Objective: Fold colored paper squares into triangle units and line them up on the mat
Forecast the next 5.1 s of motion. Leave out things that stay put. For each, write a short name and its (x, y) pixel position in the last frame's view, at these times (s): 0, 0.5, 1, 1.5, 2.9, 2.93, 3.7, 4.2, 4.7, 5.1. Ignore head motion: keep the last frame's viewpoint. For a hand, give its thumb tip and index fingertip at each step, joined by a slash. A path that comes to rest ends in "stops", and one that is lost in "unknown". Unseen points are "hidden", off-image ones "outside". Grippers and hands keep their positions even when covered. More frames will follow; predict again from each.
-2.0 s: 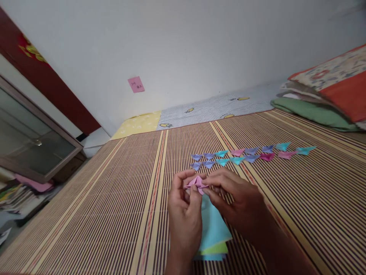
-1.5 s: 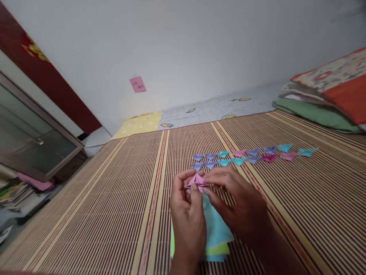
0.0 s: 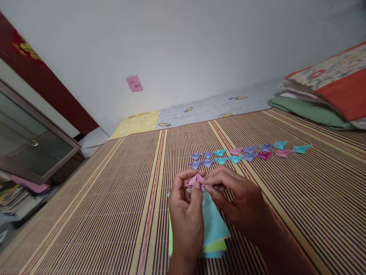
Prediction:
pink folded paper unit: (197, 182) (199, 184) (201, 184) (200, 182) (200, 185) stops
left hand: (200, 179)/(197, 175) (189, 177)/(193, 174) (194, 176)/(195, 174) (200, 178)/(198, 175) (203, 179)/(201, 179) (203, 179)/(202, 179) (207, 183)/(207, 183) (203, 180)/(206, 184) (203, 181)/(204, 178) (203, 182)/(201, 177)
right hand: (207, 184)/(204, 190) (214, 182)/(207, 183) (217, 181)/(209, 184) (217, 182)/(210, 186) (209, 182)/(204, 186) (209, 183)/(203, 186) (210, 185)/(205, 187) (210, 184)/(206, 194) (212, 182)/(206, 189) (213, 181)/(208, 187)

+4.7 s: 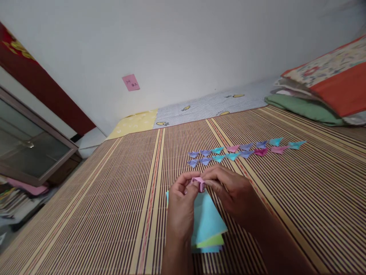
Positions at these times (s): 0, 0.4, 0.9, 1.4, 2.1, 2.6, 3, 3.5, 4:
left hand: (200, 179)/(201, 176) (200, 180)/(198, 175) (196, 175)/(198, 176) (189, 173)/(194, 173) (193, 174)/(196, 176) (198, 176)/(199, 177) (193, 175)/(196, 176) (192, 173)/(195, 173) (188, 172)/(193, 172)
right hand: (208, 179)/(203, 187) (209, 179)/(204, 184) (211, 176)/(207, 182) (210, 175)/(206, 180) (206, 180)/(201, 177) (207, 179)/(205, 185) (208, 178)/(205, 183) (213, 176)/(213, 179) (210, 174)/(208, 178)

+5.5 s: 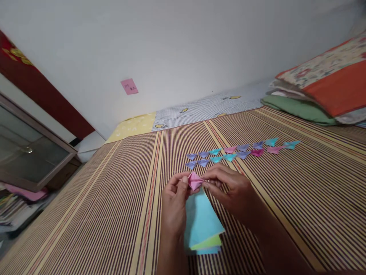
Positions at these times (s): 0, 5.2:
pink folded paper unit: (194, 181) (280, 135)
left hand: (189, 175)/(191, 174) (196, 180)/(194, 177)
right hand: (207, 181)/(202, 182) (294, 136)/(293, 140)

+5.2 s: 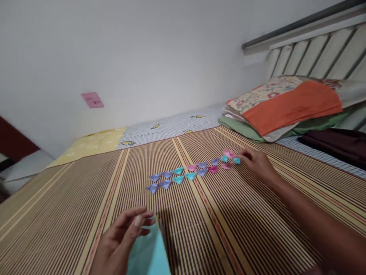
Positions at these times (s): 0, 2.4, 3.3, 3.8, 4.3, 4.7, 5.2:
light blue paper square: (149, 251) (149, 251) (149, 251) (149, 251) (141, 243) (125, 213) (137, 217)

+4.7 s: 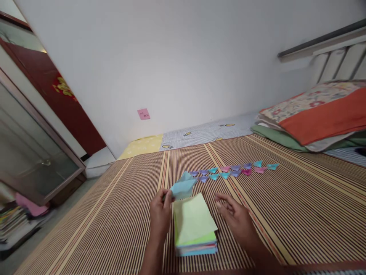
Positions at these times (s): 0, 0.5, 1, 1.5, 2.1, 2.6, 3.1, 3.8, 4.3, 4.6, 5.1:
light blue paper square: (184, 186) (192, 191) (192, 177) (190, 185) (194, 184) (206, 193) (196, 196) (198, 190) (201, 185) stops
left hand: (171, 191)/(173, 197) (180, 184)/(178, 186) (176, 184)/(171, 178) (184, 183)/(184, 184) (183, 185)/(181, 184) (197, 187)/(197, 187) (191, 185)/(182, 182) (203, 190)/(201, 193) (195, 184)/(198, 191) (193, 183)/(195, 191) (192, 184)/(198, 193)
right hand: (217, 201)/(214, 196) (199, 182)/(203, 189) (201, 177)/(201, 181) (199, 180)/(201, 172) (204, 179)/(203, 179) (203, 182)/(201, 176) (196, 188)/(194, 184) (200, 181)/(200, 188) (204, 177)/(204, 187) (204, 177)/(206, 187) (202, 178)/(202, 187)

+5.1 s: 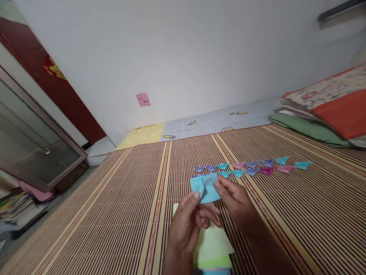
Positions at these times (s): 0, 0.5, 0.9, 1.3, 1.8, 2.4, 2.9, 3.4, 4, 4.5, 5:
light blue paper square: (206, 188) (200, 191) (192, 190) (186, 184) (194, 185) (208, 200) (200, 192) (196, 186) (205, 189) (201, 194) (201, 188)
left hand: (200, 190)/(207, 200) (199, 190)/(202, 196) (188, 186)/(189, 184) (182, 184)/(184, 182) (187, 189)/(191, 188) (195, 194)/(194, 198) (194, 189)/(187, 189) (196, 190)/(193, 193) (198, 192)/(198, 195) (191, 189)/(183, 187) (200, 192)/(197, 192)
right hand: (214, 181)/(212, 192) (212, 189)/(206, 169) (207, 195)/(195, 190) (203, 193)/(203, 184) (208, 190)/(211, 190) (213, 196)/(212, 198) (214, 185)/(207, 174) (203, 191)/(201, 186) (203, 192)/(207, 196) (207, 196)/(202, 196) (209, 195)/(209, 198)

